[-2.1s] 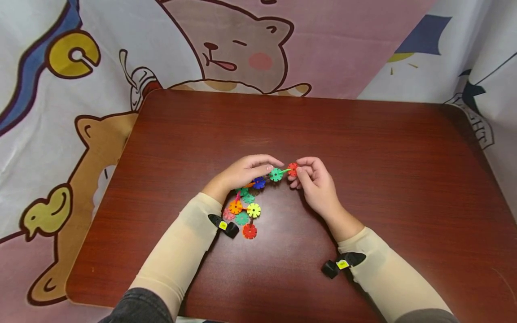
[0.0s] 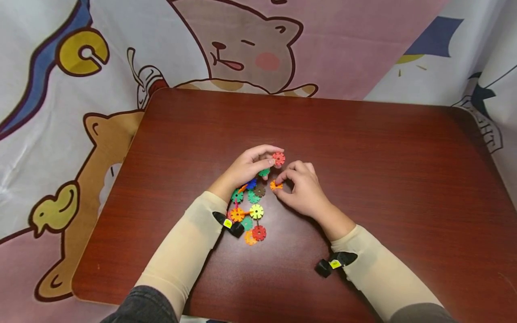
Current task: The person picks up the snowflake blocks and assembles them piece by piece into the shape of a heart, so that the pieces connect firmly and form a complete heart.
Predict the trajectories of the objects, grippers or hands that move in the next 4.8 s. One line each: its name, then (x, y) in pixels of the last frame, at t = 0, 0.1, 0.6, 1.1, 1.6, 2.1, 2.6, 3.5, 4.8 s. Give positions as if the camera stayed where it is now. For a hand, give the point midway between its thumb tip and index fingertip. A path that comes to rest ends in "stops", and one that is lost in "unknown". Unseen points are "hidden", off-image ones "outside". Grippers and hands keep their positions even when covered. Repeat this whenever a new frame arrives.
orange snowflake block: (276, 186) (276, 185) (281, 182) (285, 176) (279, 173) (280, 175) (280, 174) (296, 167) (310, 172)
left hand: (285, 155) (284, 155) (284, 154) (285, 154) (286, 156) (288, 158) (287, 156) (287, 155) (283, 174)
right hand: (282, 187) (282, 186) (285, 183) (290, 176) (284, 178) (283, 177) (285, 175) (302, 167) (297, 164)

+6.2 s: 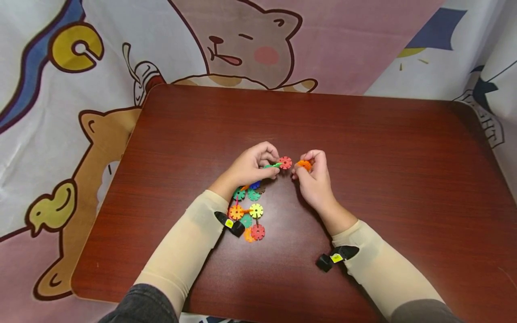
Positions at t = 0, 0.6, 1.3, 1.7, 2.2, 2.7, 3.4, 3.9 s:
orange snowflake block: (304, 165) (290, 172) (287, 173) (289, 175) (286, 174) (283, 170) (285, 167) (277, 165)
left hand: (284, 165) (289, 162) (289, 163) (288, 163) (288, 155) (291, 157) (292, 159) (284, 154)
right hand: (307, 163) (296, 174) (292, 174) (288, 175) (289, 175) (293, 172) (293, 169) (278, 186)

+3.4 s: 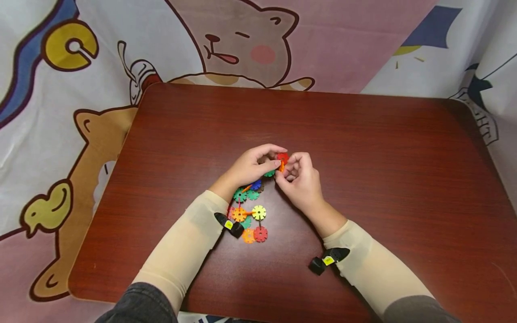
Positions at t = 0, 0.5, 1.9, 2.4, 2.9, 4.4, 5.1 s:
orange snowflake block: (283, 166) (274, 164) stops
brown snowflake block: (260, 188) (260, 188) (273, 179) (273, 175) (273, 174) (271, 169) (272, 169)
green snowflake block: (253, 194) (253, 194) (253, 194) (253, 194) (253, 194) (253, 194) (269, 188)
left hand: (289, 158) (281, 153) (278, 149) (280, 152) (281, 152) (277, 149) (277, 149)
right hand: (290, 168) (276, 185) (283, 173) (285, 171) (285, 174) (279, 187) (276, 192)

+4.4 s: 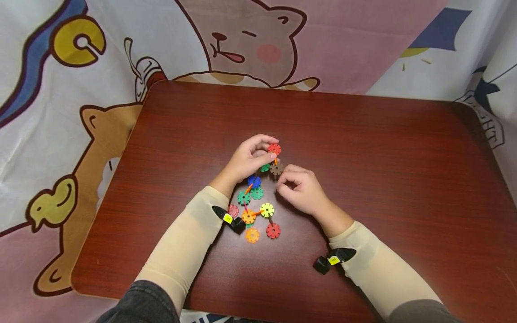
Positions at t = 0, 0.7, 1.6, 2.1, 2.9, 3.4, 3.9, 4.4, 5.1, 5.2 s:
green snowflake block: (258, 193) (273, 188) (283, 180) (285, 180) (281, 178) stops
right hand: (283, 187) (280, 192) (289, 180) (293, 183) (290, 182) (287, 185) (290, 183) stops

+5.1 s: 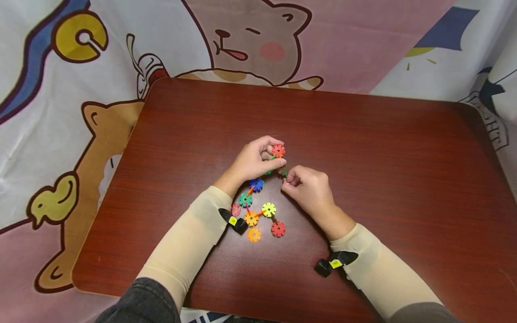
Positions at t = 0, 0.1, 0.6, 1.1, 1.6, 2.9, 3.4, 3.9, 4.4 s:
orange snowflake block: hidden hidden (279, 157) (275, 154) (271, 155) stops
brown snowflake block: (282, 170) (282, 171) (282, 171) (282, 167) (281, 161) (276, 156) stops
green snowflake block: (285, 175) (285, 175) (285, 177) (290, 169) (286, 166) (285, 160) (284, 163) (284, 164) (284, 167)
green snowflake block: hidden hidden hidden hidden hidden (259, 182) (259, 182) (279, 179) (286, 179)
left hand: (290, 153) (290, 153) (291, 153) (287, 152) (288, 160) (278, 140) (280, 142) (282, 147) (283, 155)
right hand: (294, 182) (294, 182) (293, 182) (298, 172) (295, 169) (289, 177) (272, 188) (287, 182) (290, 179)

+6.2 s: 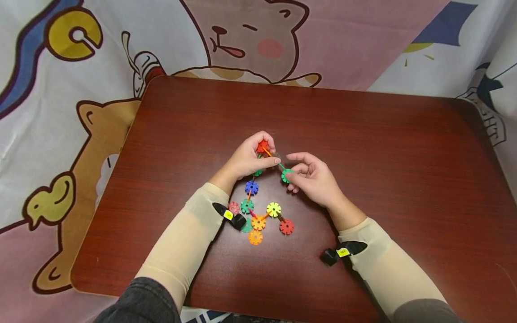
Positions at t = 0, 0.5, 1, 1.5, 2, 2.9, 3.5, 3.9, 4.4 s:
orange snowflake block: (267, 152) (267, 152) (269, 155) (271, 155) (275, 159) (282, 158) (270, 168) (272, 172) (275, 169)
brown snowflake block: (275, 158) (275, 158) (277, 161) (278, 163) (280, 166) (284, 168) (274, 177) stops
green snowflake block: (282, 167) (281, 167) (281, 170) (281, 173) (285, 174) (280, 180) (276, 184) stops
green snowflake block: (287, 176) (287, 176) (286, 178) (284, 180) (289, 181) (288, 185) (280, 192) stops
left hand: (281, 154) (280, 155) (282, 158) (284, 160) (284, 145) (264, 153) (265, 165) stops
right hand: (292, 167) (292, 169) (290, 170) (288, 174) (290, 160) (286, 156) (274, 157) (274, 155) (279, 152)

